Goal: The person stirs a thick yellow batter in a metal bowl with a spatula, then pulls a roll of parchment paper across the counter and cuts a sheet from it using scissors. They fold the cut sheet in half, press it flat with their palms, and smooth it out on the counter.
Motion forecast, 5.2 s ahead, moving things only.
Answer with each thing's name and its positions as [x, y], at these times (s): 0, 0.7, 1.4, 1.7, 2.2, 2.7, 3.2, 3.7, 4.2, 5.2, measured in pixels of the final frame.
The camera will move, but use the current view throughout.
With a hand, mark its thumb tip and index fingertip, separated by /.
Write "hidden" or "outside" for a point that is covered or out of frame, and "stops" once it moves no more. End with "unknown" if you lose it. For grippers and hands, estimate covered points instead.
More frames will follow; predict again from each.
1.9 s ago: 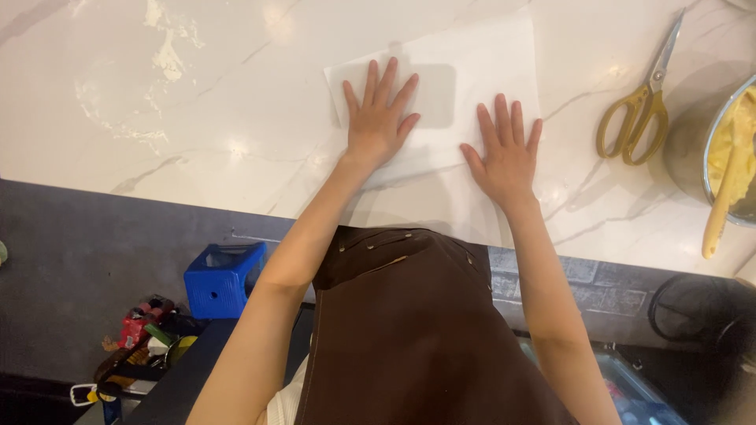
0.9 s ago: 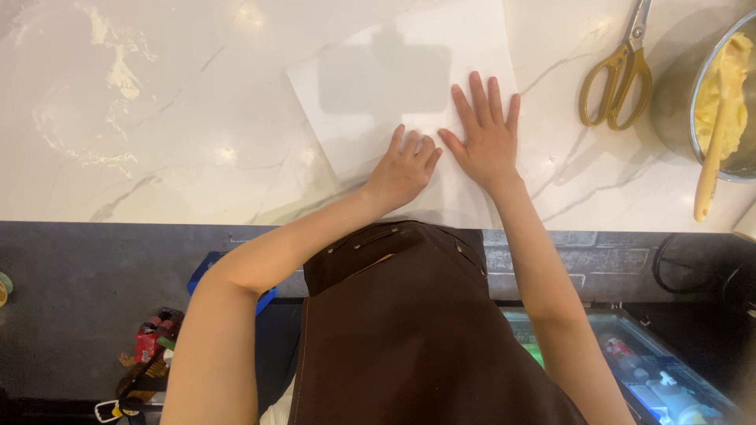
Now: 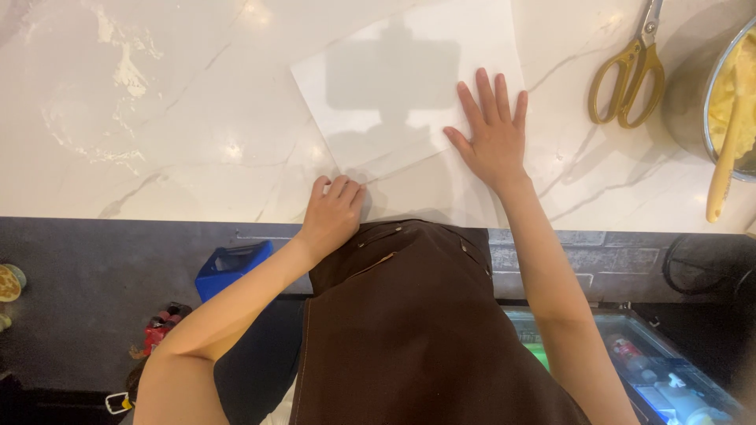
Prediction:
white parchment paper sheet: [411, 87] [411, 87] [411, 87] [411, 87] [411, 87] [423, 86] [416, 83] [407, 87] [426, 95] [467, 69]
left hand: [354, 203]/[361, 187] [438, 153]/[453, 135] [436, 163]/[452, 140] [435, 163]/[449, 142] [424, 171]/[433, 160] [353, 200]/[357, 187] [353, 178]/[339, 145] [332, 168]/[315, 140] [331, 163]/[313, 127] [358, 134]/[350, 97]
right hand: [446, 130]/[463, 84] [448, 132]/[465, 85] [495, 121]/[523, 75] [532, 111]/[542, 71] [485, 149]/[474, 138] [487, 145]/[475, 136] [535, 96]/[550, 66] [510, 120]/[512, 108] [520, 139]/[523, 128] [558, 141]/[552, 142]

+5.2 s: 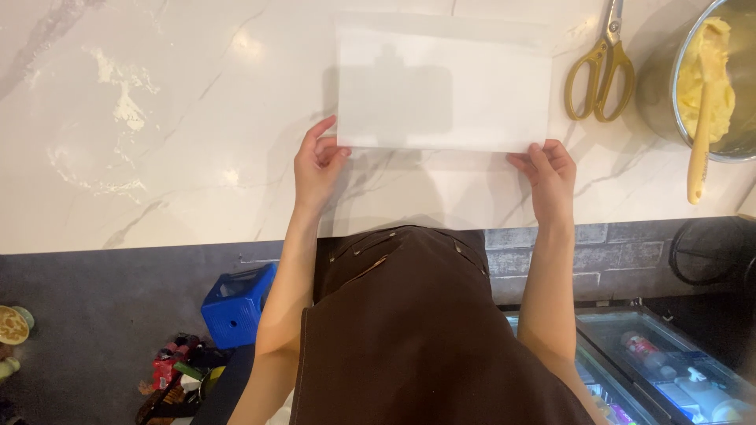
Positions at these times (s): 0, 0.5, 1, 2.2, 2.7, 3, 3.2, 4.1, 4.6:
white parchment paper sheet: [443, 85] [447, 81] [447, 79] [450, 51] [460, 18] [461, 14] [460, 13] [449, 29] [444, 88]
left hand: [345, 154]/[334, 120] [346, 144]/[346, 120] [342, 138]/[342, 118] [338, 88]/[332, 60] [345, 14]/outside [345, 12]/outside [344, 12]/outside [343, 63]/[335, 38] [350, 110]/[341, 101]
right hand: [535, 146]/[530, 147] [526, 145]/[526, 137] [526, 146]/[526, 139] [547, 107]/[543, 112] [577, 42]/[571, 54] [580, 39]/[570, 50] [578, 38]/[570, 51] [543, 79]/[535, 87] [525, 130]/[534, 127]

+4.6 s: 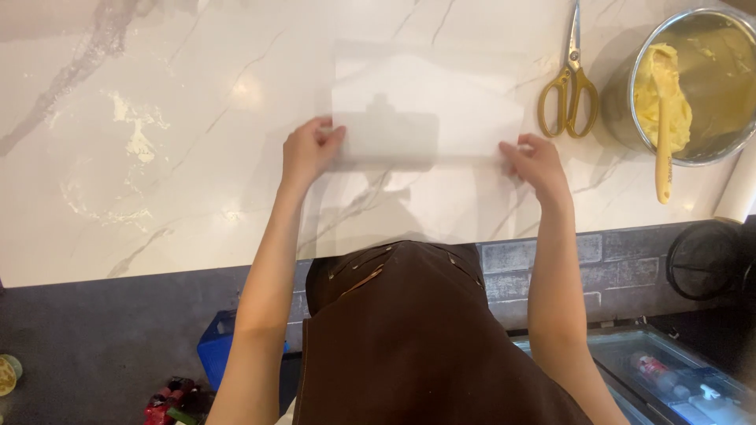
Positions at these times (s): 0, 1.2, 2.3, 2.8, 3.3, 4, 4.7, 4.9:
white parchment paper sheet: [428, 109] [424, 130] outside [448, 105] [430, 177] [434, 155] [404, 145] [404, 145]
left hand: [342, 131]/[333, 124] [343, 123]/[330, 90] outside [340, 133]/[340, 118] [336, 194]/[355, 187] [342, 199]/[353, 199] [302, 161]/[309, 167] [302, 161]/[307, 169]
right hand: [506, 143]/[514, 141] [505, 134]/[527, 98] outside [547, 138]/[545, 125] [517, 193]/[501, 180] [469, 118]/[442, 69] [466, 110]/[439, 86] [468, 84]/[429, 68]

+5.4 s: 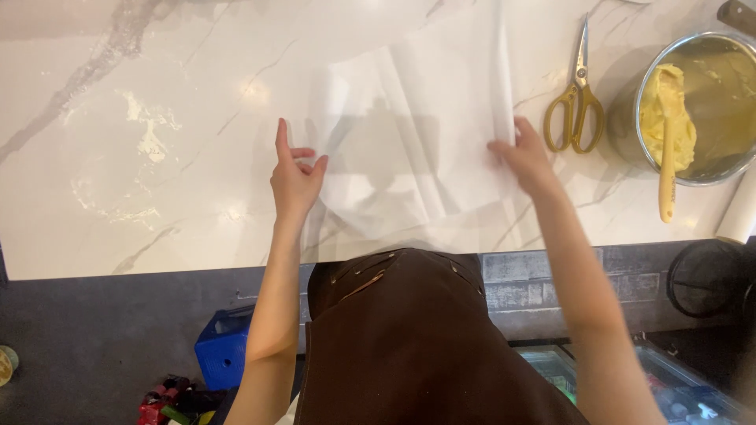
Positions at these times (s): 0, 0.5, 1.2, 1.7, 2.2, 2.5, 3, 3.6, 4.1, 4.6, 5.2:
white parchment paper sheet: [413, 130] [415, 128] [403, 133] [406, 134] [430, 142] [441, 152] [441, 153] [420, 138] [411, 134] [452, 152] [449, 153]
left hand: [326, 161]/[276, 122] [301, 105]/[287, 68] [302, 112]/[289, 63] [303, 156]/[277, 123] [433, 179]/[437, 144] [453, 186]/[459, 159] [400, 153]/[393, 130] [364, 121]/[360, 128] [357, 111]/[351, 120] [400, 162]/[419, 136] [414, 109]/[416, 73]
right hand: [489, 147]/[506, 121] [515, 202]/[547, 162] [495, 198]/[501, 179] [501, 169]/[512, 145] [482, 182]/[490, 163] [488, 182]/[489, 173] [472, 180]/[482, 186] [481, 161]/[495, 155] [472, 149]/[497, 117] [512, 168]/[536, 139] [381, 228]/[384, 192]

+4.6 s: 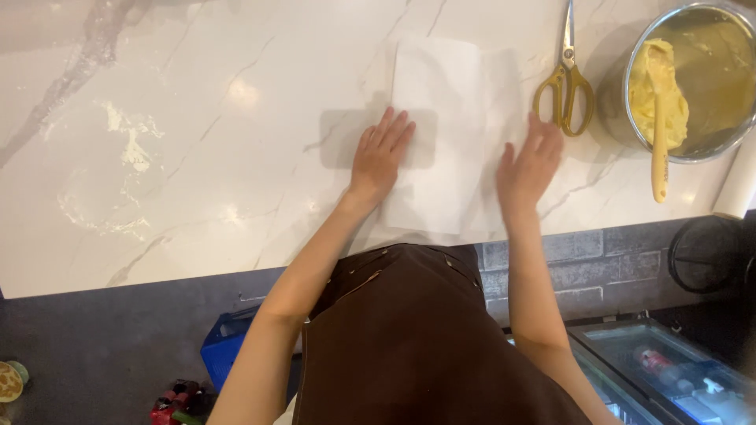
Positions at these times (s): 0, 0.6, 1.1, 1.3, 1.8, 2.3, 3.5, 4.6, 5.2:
white parchment paper sheet: [443, 136] [441, 136] [439, 127] [449, 120] [447, 161] stops
left hand: [391, 149]/[408, 121] [402, 93]/[401, 56] [401, 61]/[393, 42] [374, 73]/[364, 68] [387, 186]/[403, 162] [436, 172]/[446, 141] [445, 145]/[454, 132] [446, 174]/[459, 145] [454, 151]/[458, 118]
right hand: [506, 148]/[529, 116] [377, 218]/[377, 181] [387, 209]/[390, 182] [420, 196]/[424, 193] [438, 175]/[450, 152] [444, 175]/[462, 148] [449, 160]/[465, 146] [456, 160]/[477, 132] [457, 158]/[474, 133]

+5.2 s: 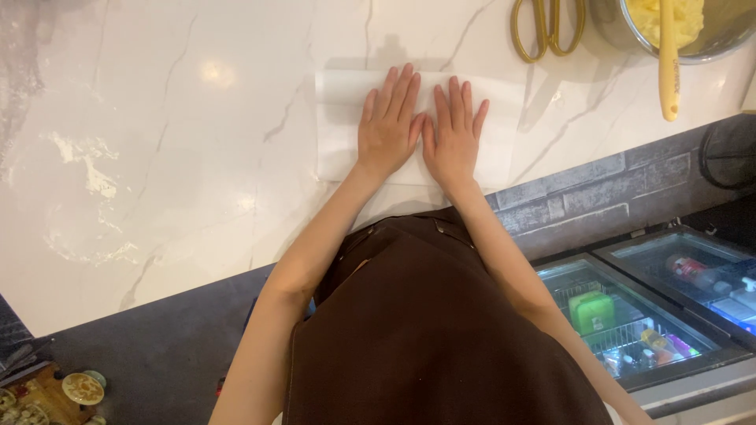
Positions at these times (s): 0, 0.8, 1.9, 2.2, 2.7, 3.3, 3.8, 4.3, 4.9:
right hand: [427, 121]/[439, 88] [426, 118]/[431, 81] [425, 119]/[430, 84] [424, 120]/[431, 82] [425, 118]/[430, 81] [426, 119]/[429, 83] [425, 121]/[430, 83] [426, 119]/[430, 83] [429, 120]/[453, 81]

